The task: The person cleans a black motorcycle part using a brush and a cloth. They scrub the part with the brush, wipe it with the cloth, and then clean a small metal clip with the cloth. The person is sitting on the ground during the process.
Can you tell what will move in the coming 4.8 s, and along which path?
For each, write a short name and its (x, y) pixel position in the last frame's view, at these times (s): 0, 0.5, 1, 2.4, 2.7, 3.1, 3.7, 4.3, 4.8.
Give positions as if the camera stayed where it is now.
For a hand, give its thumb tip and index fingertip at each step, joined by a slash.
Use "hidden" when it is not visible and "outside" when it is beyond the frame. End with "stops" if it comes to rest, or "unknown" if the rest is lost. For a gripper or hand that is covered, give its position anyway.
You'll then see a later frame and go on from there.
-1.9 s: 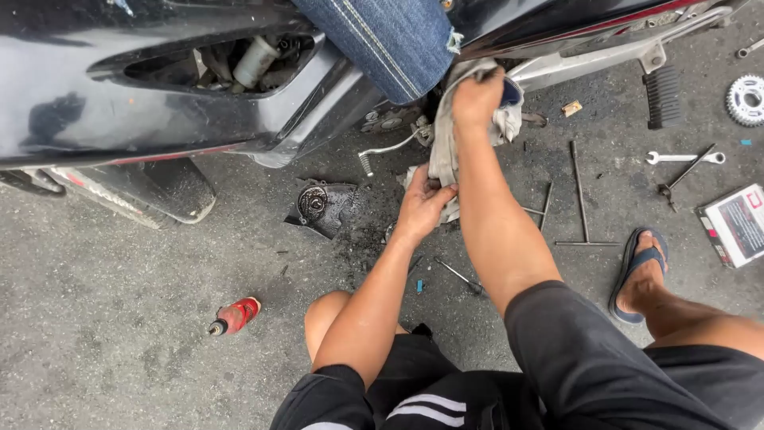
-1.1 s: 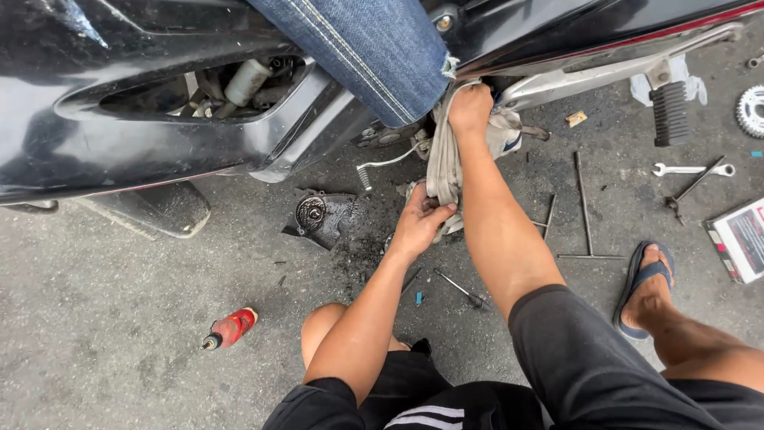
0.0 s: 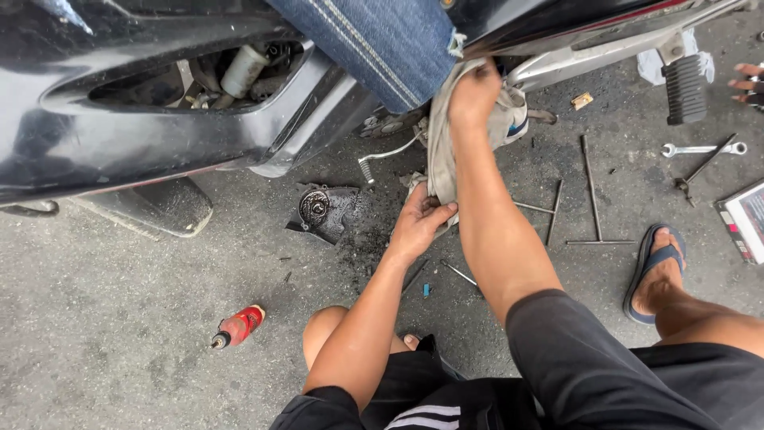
dirty grey cloth: (460, 141) (466, 140) (459, 153) (449, 134) (441, 136) (440, 140) (441, 140) (448, 144) (453, 143)
left hand: (453, 207)/(447, 185) (448, 203)/(422, 173) (446, 206)/(426, 175) (451, 210)/(430, 172) (446, 213)/(431, 174) stops
right hand: (467, 64)/(462, 51) (451, 81)/(456, 52) (454, 99)/(458, 100) (467, 65)/(463, 57) (451, 59)/(458, 43) (473, 53)/(478, 44) (452, 63)/(452, 54) (451, 84)/(445, 90) (438, 97)/(449, 103)

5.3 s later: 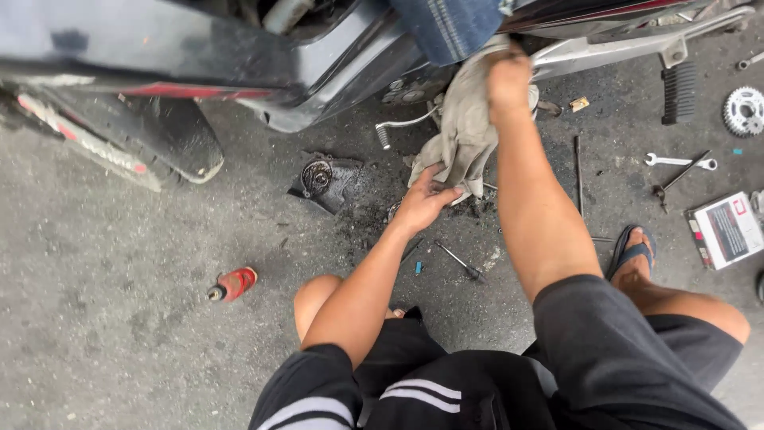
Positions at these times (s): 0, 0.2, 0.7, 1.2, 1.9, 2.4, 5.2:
dirty grey cloth: (466, 122) (461, 129) (506, 185) (512, 204) (644, 225) (510, 259) (504, 276)
black brush with red collar: (408, 253) (408, 253) (408, 253) (408, 253) (408, 253) (408, 253) (389, 226)
left hand: (459, 192)/(445, 167) (471, 195)/(458, 169) (509, 209)/(518, 188) (522, 239)/(530, 227) (517, 214)/(497, 192) (299, 220)/(299, 225) unknown
right hand: (489, 68)/(492, 45) (543, 61)/(535, 58) (554, 198)/(547, 186) (532, 223)/(540, 215) (630, 265)/(623, 245) (528, 267)/(528, 271) (439, 214)/(441, 219)

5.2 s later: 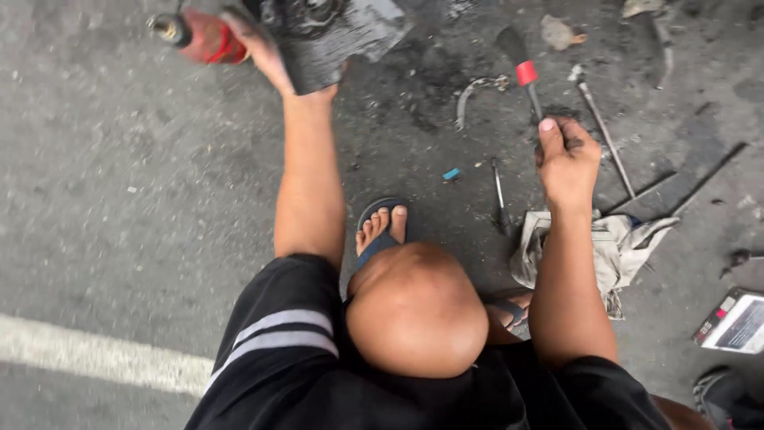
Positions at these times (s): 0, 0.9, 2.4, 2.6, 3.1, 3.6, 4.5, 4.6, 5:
black sprocket cover: hidden (353, 30) (371, 40) (380, 50) (387, 49) (378, 50) (367, 63) stops
black brush with red collar: (530, 86) (544, 88) (397, 82) (423, 39) (412, 62) (396, 60) (391, 48) (405, 72) (388, 59)
right hand: (540, 122)/(535, 130) (578, 106)/(579, 95) (398, 67)/(403, 73) (416, 24)/(414, 27) (406, 50)/(407, 57) (389, 54)/(387, 47) (382, 38)/(386, 38) (397, 53)/(406, 55) (379, 47)/(378, 39)

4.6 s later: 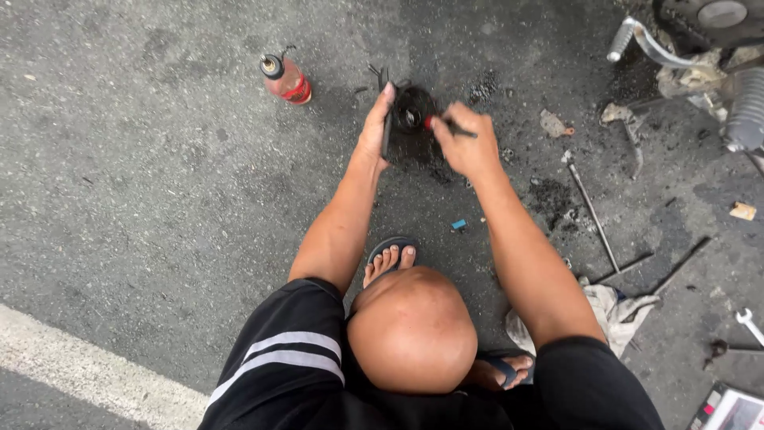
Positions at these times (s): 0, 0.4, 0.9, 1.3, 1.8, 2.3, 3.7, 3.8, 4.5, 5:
black sprocket cover: (411, 122) (412, 120) (420, 121) (428, 115) (427, 118) (426, 124) (441, 127) stops
black brush with red collar: (445, 127) (436, 113) (449, 102) (471, 103) (462, 103) (448, 111) (467, 117) (470, 116) (511, 106) (478, 105)
left hand: (399, 87)/(414, 85) (395, 86)/(417, 85) (409, 85)/(430, 85) (410, 82)/(431, 80) (413, 86)/(436, 82) (420, 92)/(436, 89) (440, 98)/(454, 89) (439, 100)/(452, 91) (419, 90)/(443, 80) (416, 88)/(449, 84)
right hand: (436, 116)/(442, 119) (425, 109)/(425, 103) (440, 98)/(439, 93) (457, 99)/(459, 100) (455, 103)/(455, 98) (441, 107)/(443, 104) (455, 112)/(455, 108) (458, 117)/(458, 111) (506, 93)/(505, 103) (471, 93)/(471, 99)

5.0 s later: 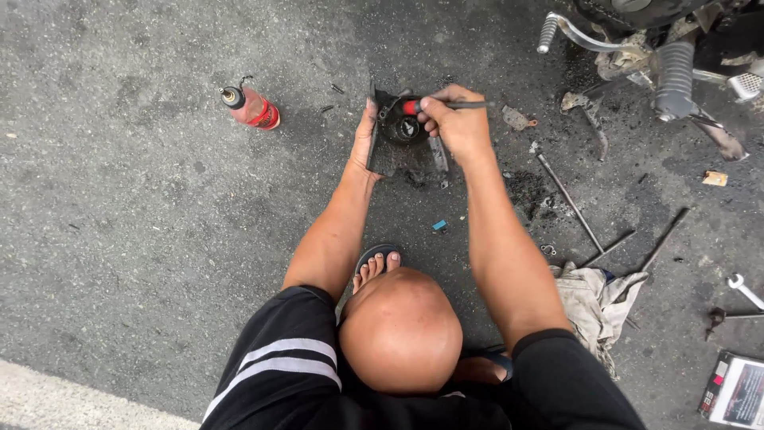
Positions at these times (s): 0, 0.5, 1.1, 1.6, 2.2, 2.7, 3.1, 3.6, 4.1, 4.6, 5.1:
black sprocket cover: (405, 134) (379, 141) (380, 151) (377, 147) (370, 129) (373, 127) (380, 122) (381, 122) (379, 118) stops
black brush with red collar: (436, 106) (408, 95) (393, 107) (403, 105) (384, 133) (384, 138) (389, 136) (397, 115) (421, 100) (414, 115) (419, 103)
left hand: (377, 98)/(409, 91) (340, 104)/(392, 105) (343, 109)/(390, 111) (351, 103)/(384, 102) (341, 94)/(370, 88) (340, 94)/(371, 87) (346, 92)/(375, 87) (354, 86)/(385, 85) (345, 80)/(378, 74) (363, 82)/(381, 78) (364, 87)/(376, 80)
right hand: (428, 96)/(429, 102) (397, 93)/(397, 96) (384, 95)/(391, 104) (392, 99)/(398, 106) (370, 134)/(369, 128) (372, 141)/(369, 135) (374, 132)/(372, 127) (383, 111)/(382, 106) (410, 95)/(409, 99) (404, 98)/(407, 109) (404, 93)/(409, 102)

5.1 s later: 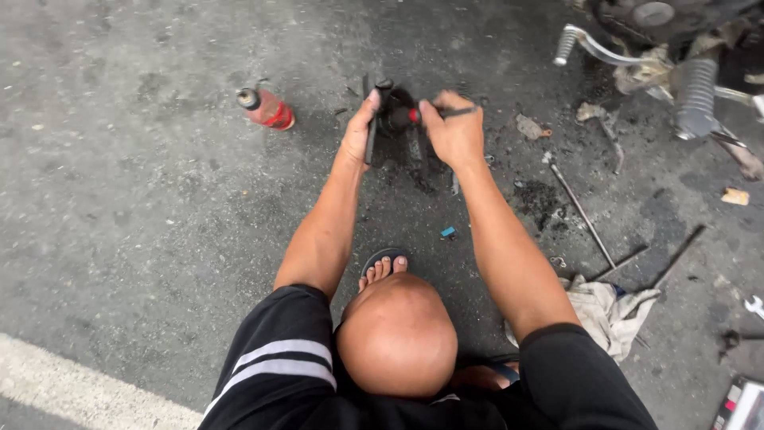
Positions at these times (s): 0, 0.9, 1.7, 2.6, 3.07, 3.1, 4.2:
black sprocket cover: (395, 123) (391, 107) (398, 104) (398, 107) (398, 105) (397, 108) (394, 139)
black brush with red collar: (433, 115) (425, 158) (446, 162) (503, 126) (472, 134) (474, 138) (490, 115)
left hand: (380, 97)/(391, 89) (361, 73)/(388, 73) (376, 71)/(389, 67) (352, 72)/(389, 61) (358, 69)/(394, 57) (360, 71)/(395, 60) (374, 130)/(386, 117)
right hand: (419, 104)/(423, 113) (417, 154)/(417, 151) (441, 161)/(441, 159) (483, 121)/(484, 127) (460, 127)/(461, 128) (466, 129)/(466, 130) (474, 100)/(475, 98)

